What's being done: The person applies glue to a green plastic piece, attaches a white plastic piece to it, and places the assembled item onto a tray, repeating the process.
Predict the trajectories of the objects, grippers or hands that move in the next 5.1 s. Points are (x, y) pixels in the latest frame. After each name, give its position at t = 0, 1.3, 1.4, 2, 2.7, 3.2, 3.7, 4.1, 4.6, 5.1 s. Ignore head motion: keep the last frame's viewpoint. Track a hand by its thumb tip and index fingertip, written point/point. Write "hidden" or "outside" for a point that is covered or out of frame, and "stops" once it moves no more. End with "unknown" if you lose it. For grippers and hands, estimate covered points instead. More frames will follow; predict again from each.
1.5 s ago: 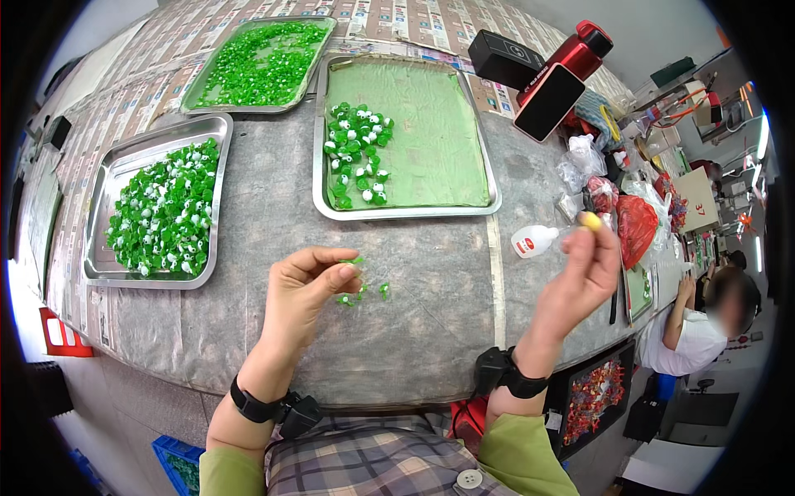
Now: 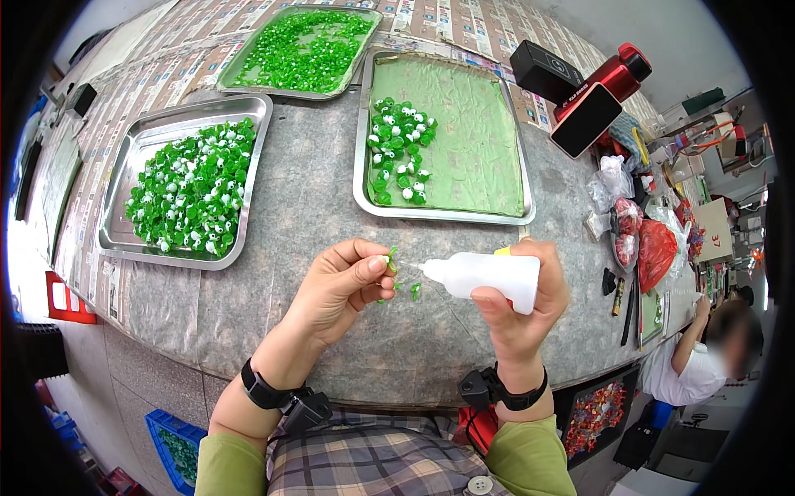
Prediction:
white glue bottle: (487, 278) (562, 228) (564, 229) (563, 255) stops
small green plastic piece: (391, 258) (377, 248) (376, 248) (374, 244) (401, 275) (391, 262) (396, 262) (402, 270) (403, 278) hidden
white panda piece with green base: (419, 198) (419, 198) (419, 198) (419, 198) (421, 255) (414, 264) (411, 262) (412, 270) (412, 276) hidden
left hand: (377, 257)/(383, 257) (370, 252)/(371, 241) (368, 251)/(369, 240) (362, 249)/(365, 238) (389, 269)/(396, 260) (378, 260)/(386, 254) (384, 264)/(386, 255) (394, 276)/(393, 267) (398, 284)/(394, 276) (288, 210)/(308, 191)
right hand: (464, 295)/(505, 264) (558, 242)/(571, 223) (562, 238)/(572, 221) (466, 204)/(479, 190) (430, 250)/(419, 236) (421, 275)/(415, 253) (419, 275)/(420, 250) (422, 279)/(413, 257) (422, 278)/(410, 262) (418, 294)/(422, 274)

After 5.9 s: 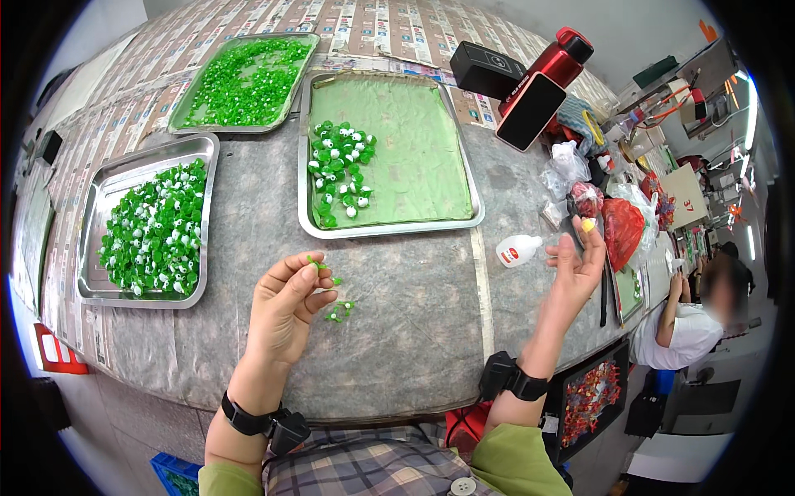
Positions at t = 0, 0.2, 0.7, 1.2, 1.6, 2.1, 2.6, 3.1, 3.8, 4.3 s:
white glue bottle: (517, 250) (518, 247) (508, 236) (441, 282) (430, 284) (437, 275) (437, 281) (512, 225) (511, 247) (511, 247)
small green plastic piece: (318, 264) (321, 264) (327, 273) (338, 284) (342, 284) (341, 283) (335, 281) (330, 279) (326, 273) (335, 280)
left hand: (310, 269)/(319, 258) (310, 268)/(318, 256) (317, 278)/(323, 266) (324, 284)/(329, 280) (327, 287)/(333, 283) (325, 285)/(333, 286) (327, 286)/(326, 275) (321, 281)/(321, 273) (317, 275)/(320, 268) (322, 281)/(326, 273)
right hand: (557, 238)/(581, 222) (517, 253)/(540, 230) (502, 249)/(508, 224) (434, 311)/(466, 258) (412, 308)/(448, 259) (422, 299)/(455, 256) (425, 302)/(452, 262) (508, 237)/(519, 211) (409, 191)/(417, 173) (384, 211)/(380, 188)

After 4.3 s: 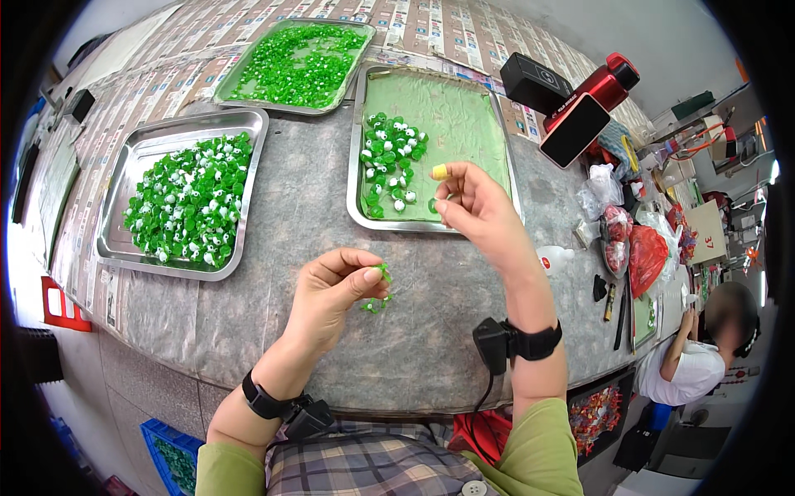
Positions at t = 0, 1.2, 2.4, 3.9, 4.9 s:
small green plastic piece: (384, 270) (390, 276) (397, 285) hidden hidden
small green plastic piece: (385, 300) hidden hidden (404, 278) (384, 268)
white panda piece with green base: (435, 206) (413, 281) (406, 283) hidden hidden
left hand: (372, 269)/(376, 262) (379, 273)/(386, 269) (391, 290)/(390, 282) (390, 275)/(392, 273) (369, 265)/(378, 257)
right hand: (440, 209)/(438, 186) (421, 288)/(413, 267) (416, 287)/(403, 270) (417, 283)/(415, 277) (543, 254)/(551, 233)

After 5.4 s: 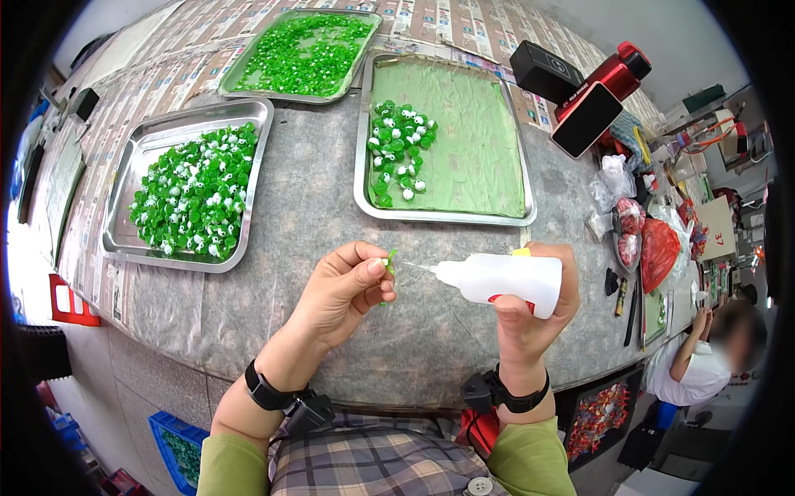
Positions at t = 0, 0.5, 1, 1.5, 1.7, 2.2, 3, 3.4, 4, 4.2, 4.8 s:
white glue bottle: (503, 281) (486, 279) (504, 274) (489, 279) (523, 271) (560, 248) stops
small green plastic piece: (390, 262) (391, 263) (390, 260) (384, 258) (385, 257) (375, 254) (378, 255) (398, 265) (395, 268) (400, 266) (408, 283)
white panda piece with green base: (420, 186) (420, 186) (420, 186) (420, 186) (420, 186) (420, 186) (436, 191) (416, 261) (417, 272) (418, 268) (418, 283)
left hand: (375, 260)/(382, 259) (377, 261)/(383, 260) (375, 260)/(382, 262) (372, 260)/(374, 247) (372, 258)/(375, 247) (364, 253)/(367, 242) (367, 254)/(372, 245) (387, 264)/(392, 257) (383, 266)/(387, 256) (385, 266)/(388, 259) (402, 291)/(400, 278)
right hand: (491, 310)/(527, 267) (463, 300)/(504, 260) (477, 293)/(516, 255) (472, 297)/(508, 260) (500, 292)/(535, 256) (558, 252)/(571, 234) (440, 196)/(438, 172) (422, 272)/(417, 245) (425, 278)/(415, 264) (426, 278)/(427, 254) (426, 286)/(420, 265)

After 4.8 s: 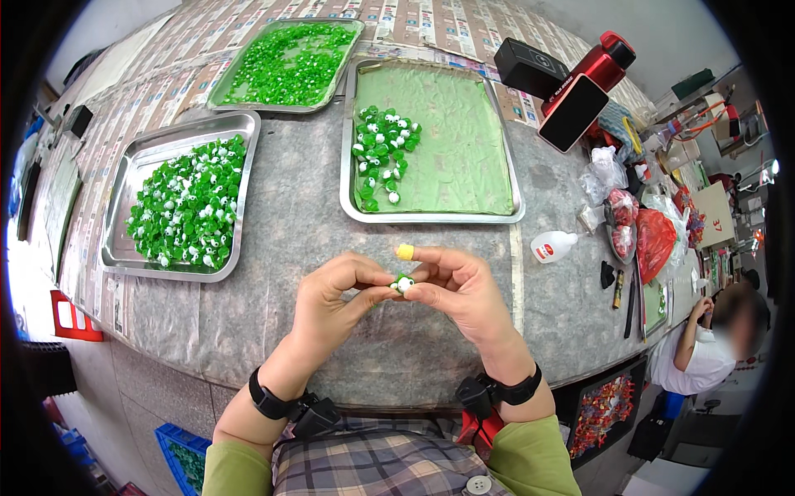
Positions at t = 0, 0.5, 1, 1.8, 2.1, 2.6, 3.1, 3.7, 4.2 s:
white glue bottle: (551, 246) (551, 246) (551, 246) (553, 247) (560, 230) (484, 276) (469, 277) (493, 278) (475, 275)
small green plastic piece: (368, 302) (368, 302) (377, 283) (370, 254) (374, 258) stops
left hand: (390, 292)/(388, 280) (381, 280)/(376, 271) (324, 237)/(329, 218) (356, 251)/(363, 245) (359, 256)/(365, 251) (364, 261)/(370, 258) (365, 262)/(372, 261) (366, 263)/(370, 260) (364, 264)/(363, 252)
right hand: (413, 287)/(406, 266) (406, 277)/(394, 264) (384, 297)/(387, 282) (573, 242)/(587, 232) (550, 240)/(555, 212) (464, 301)/(502, 260) (446, 299)/(487, 258) (474, 298)/(510, 258) (459, 292)/(492, 256)

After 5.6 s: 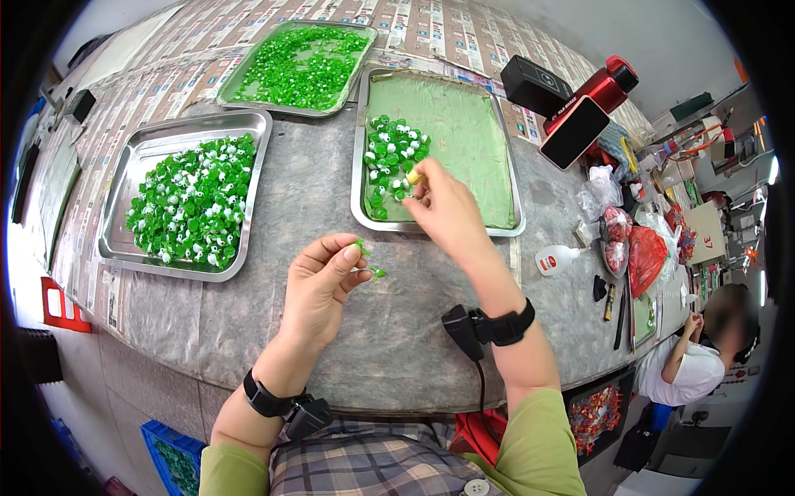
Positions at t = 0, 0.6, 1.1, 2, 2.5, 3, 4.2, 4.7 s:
white glue bottle: (555, 259) (555, 259) (555, 259) (555, 259) (555, 259) (555, 259) (536, 254) (483, 289)
small green plastic piece: (361, 247) (394, 278) (393, 273) (400, 290) hidden hidden hidden hidden
small green plastic piece: (379, 273) hidden hidden hidden (379, 265) (398, 288) (382, 271) hidden
white panda piece with green base: (409, 196) (411, 277) (411, 276) (410, 289) hidden hidden hidden hidden
left hand: (349, 250)/(352, 242) (381, 275)/(385, 268) (380, 274)/(383, 266) (396, 295)/(392, 286) (244, 216)/(270, 201) (384, 275)/(400, 273) (369, 268)/(377, 262) unknown
right hand: (408, 203)/(417, 183) (419, 282)/(413, 260) (419, 284)/(419, 263) (416, 290)/(407, 274) (375, 272)/(388, 263) (397, 274)/(404, 266) (528, 275)/(539, 243) (459, 309)/(501, 274)

